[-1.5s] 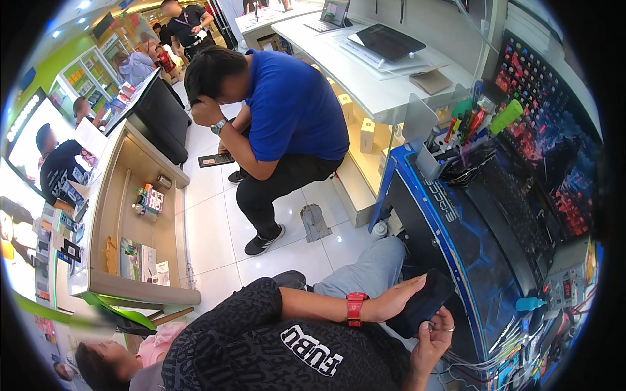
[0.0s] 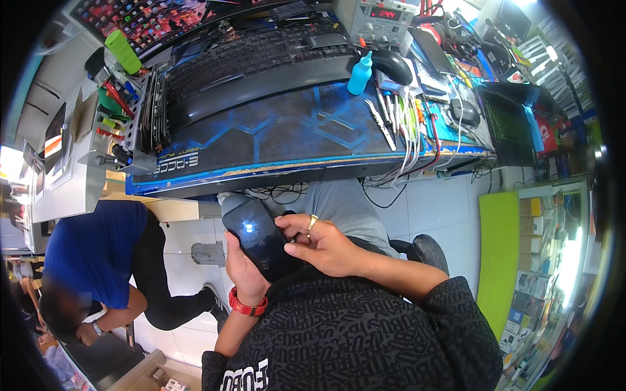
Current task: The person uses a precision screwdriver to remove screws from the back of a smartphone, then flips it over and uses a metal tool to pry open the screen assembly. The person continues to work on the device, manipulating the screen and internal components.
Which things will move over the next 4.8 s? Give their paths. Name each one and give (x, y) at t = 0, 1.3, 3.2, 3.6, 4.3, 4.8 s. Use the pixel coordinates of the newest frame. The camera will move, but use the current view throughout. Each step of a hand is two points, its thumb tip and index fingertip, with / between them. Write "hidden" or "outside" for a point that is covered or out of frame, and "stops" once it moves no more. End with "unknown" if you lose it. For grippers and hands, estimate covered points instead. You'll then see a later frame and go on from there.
black smartphone: (260, 238) (262, 237) (264, 242) (261, 236) (299, 257) (300, 258)
left hand: (224, 233)/(256, 215) (229, 252)/(268, 210) (235, 259)/(241, 205) (236, 244)/(249, 198) (298, 272)/(304, 265) (298, 271)/(301, 270)
right hand: (288, 247)/(276, 223) (287, 275)/(289, 230) (292, 278)/(274, 235) (293, 275)/(275, 232) (307, 254)/(299, 239) (306, 255)/(300, 243)

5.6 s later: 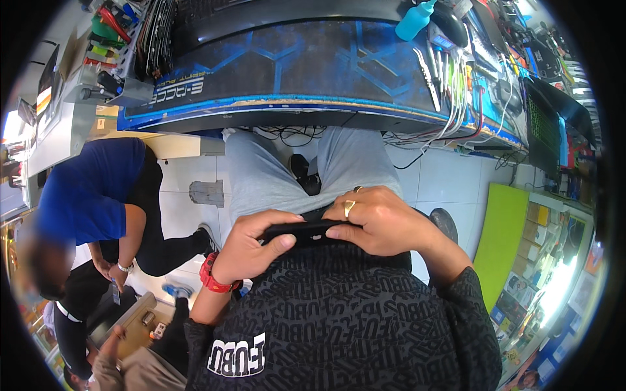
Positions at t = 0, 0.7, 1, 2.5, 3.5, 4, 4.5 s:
black smartphone: (305, 234) (309, 238) (308, 231) (304, 150) (225, 115) (222, 56) (214, 53)
left hand: (293, 239)/(296, 219) (291, 238)/(296, 228) (287, 231)/(291, 221) (287, 151)/(295, 139) (213, 114)/(206, 93) (223, 58)/(214, 51) (211, 47)/(206, 40)
right hand: (331, 233)/(331, 220) (345, 232)/(334, 219) (344, 214)/(334, 206) (335, 150)/(329, 122) (417, 130)/(422, 130) (433, 68)/(436, 66) (450, 65)/(452, 61)

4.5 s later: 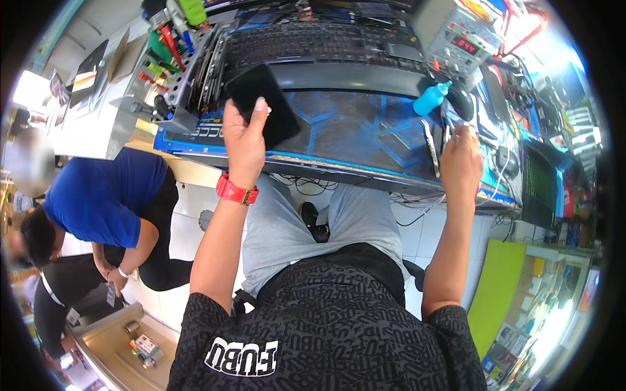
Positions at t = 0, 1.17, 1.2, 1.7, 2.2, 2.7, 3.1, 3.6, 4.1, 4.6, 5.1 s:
black smartphone: (263, 106) (239, 223) (238, 222) (238, 225) (240, 224) (239, 222) (242, 222) (232, 172) (290, 112) (297, 104) (297, 103)
silver precision screwdriver: (447, 133) (240, 106) (238, 105) (229, 109) (232, 107) (234, 107) (235, 106) (297, 94) (385, 57) (344, 49) (335, 51)
left hand: (262, 100)/(257, 91) (240, 224)/(235, 213) (239, 224)/(235, 213) (236, 226)/(231, 215) (240, 225)/(233, 214) (240, 222)/(237, 214) (243, 223)/(239, 213) (240, 182)/(225, 169) (293, 119)/(280, 106) (298, 109)/(289, 97) (299, 108)/(289, 96)
right hand: (456, 138)/(459, 133) (226, 109)/(235, 103) (224, 109)/(232, 103) (215, 116)/(222, 112) (218, 113)/(224, 110) (219, 112)/(226, 108) (220, 111)/(227, 108) (281, 93)/(289, 90) (370, 50)/(373, 48) (331, 46)/(335, 42) (325, 48)/(330, 44)

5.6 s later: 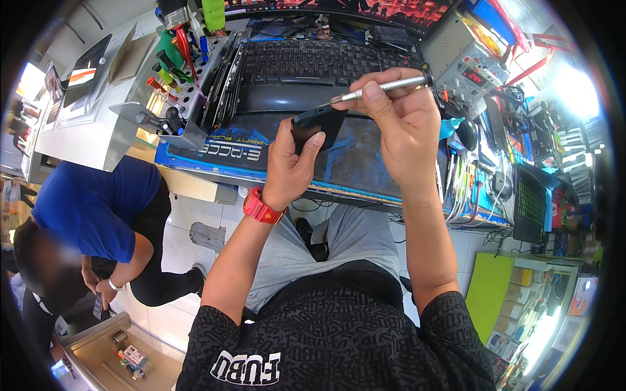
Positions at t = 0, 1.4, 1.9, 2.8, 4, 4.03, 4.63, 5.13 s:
silver precision screwdriver: (379, 89) (377, 87) (357, 66) (325, 63) stops
left hand: (321, 135)/(310, 120) (321, 133)/(311, 122) (322, 134)/(312, 121) (310, 133)/(311, 115) stops
right hand: (369, 86)/(370, 80) (361, 86)/(363, 81) (331, 84)/(343, 77) (327, 57)/outside (317, 50)/outside (319, 52)/outside (317, 52)/outside (315, 56)/(303, 1)

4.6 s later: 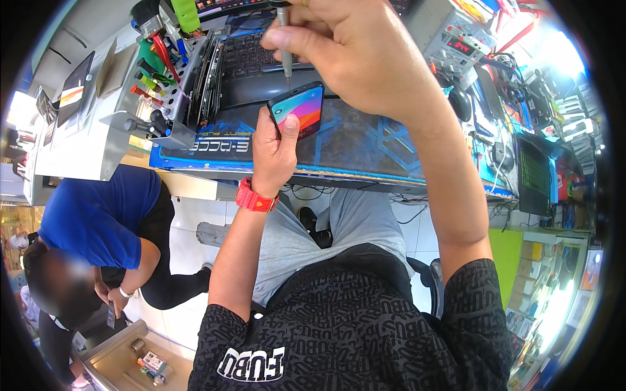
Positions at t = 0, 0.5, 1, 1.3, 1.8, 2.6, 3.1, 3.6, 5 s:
black smartphone: (297, 110) (298, 111) (298, 111) (298, 111) (297, 110) (298, 112) (316, 113) (309, 114) (182, 212)
silver precision screwdriver: (285, 43) (285, 43) (283, 44) (284, 45) (283, 45) (333, 74) (372, 79) (364, 80) (318, 98)
left hand: (293, 117)/(293, 100) (294, 116)/(294, 98) (294, 117)/(291, 101) (293, 116)/(291, 98) (294, 117)/(291, 99) (297, 116)/(293, 108) (303, 141)/(279, 126) (292, 137)/(282, 123) (166, 215)/(163, 204)
right hand: (274, 33)/outside (276, 38)/outside (274, 44)/outside (273, 40)/outside (275, 44)/outside (319, 84)/(323, 69) (341, 76)/(343, 83) (330, 80)/(334, 82) (299, 106)/(305, 105)

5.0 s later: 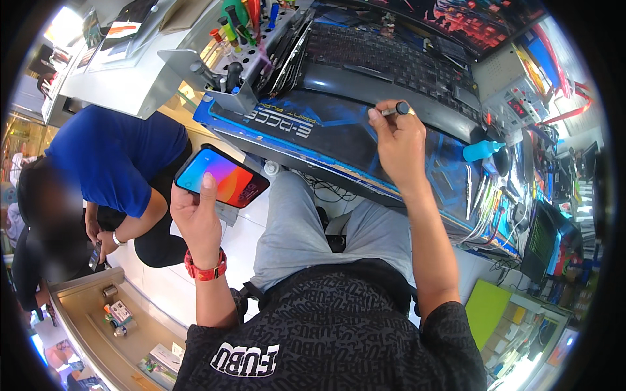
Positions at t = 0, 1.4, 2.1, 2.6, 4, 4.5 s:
black smartphone: (222, 177) (258, 166) (332, 117) (348, 118) stops
silver precision screwdriver: (391, 111) (331, 97) (433, 106) (440, 90) (426, 88) (425, 87)
left hand: (204, 175)/(203, 162) (256, 166)/(251, 160) (335, 116)/(325, 109) (351, 118)/(344, 109) stops
right hand: (372, 112)/(376, 113) (317, 94)/(326, 93) (418, 98)/(424, 101) (431, 84)/(429, 82) (416, 84)/(416, 79) (416, 81)/(412, 81)

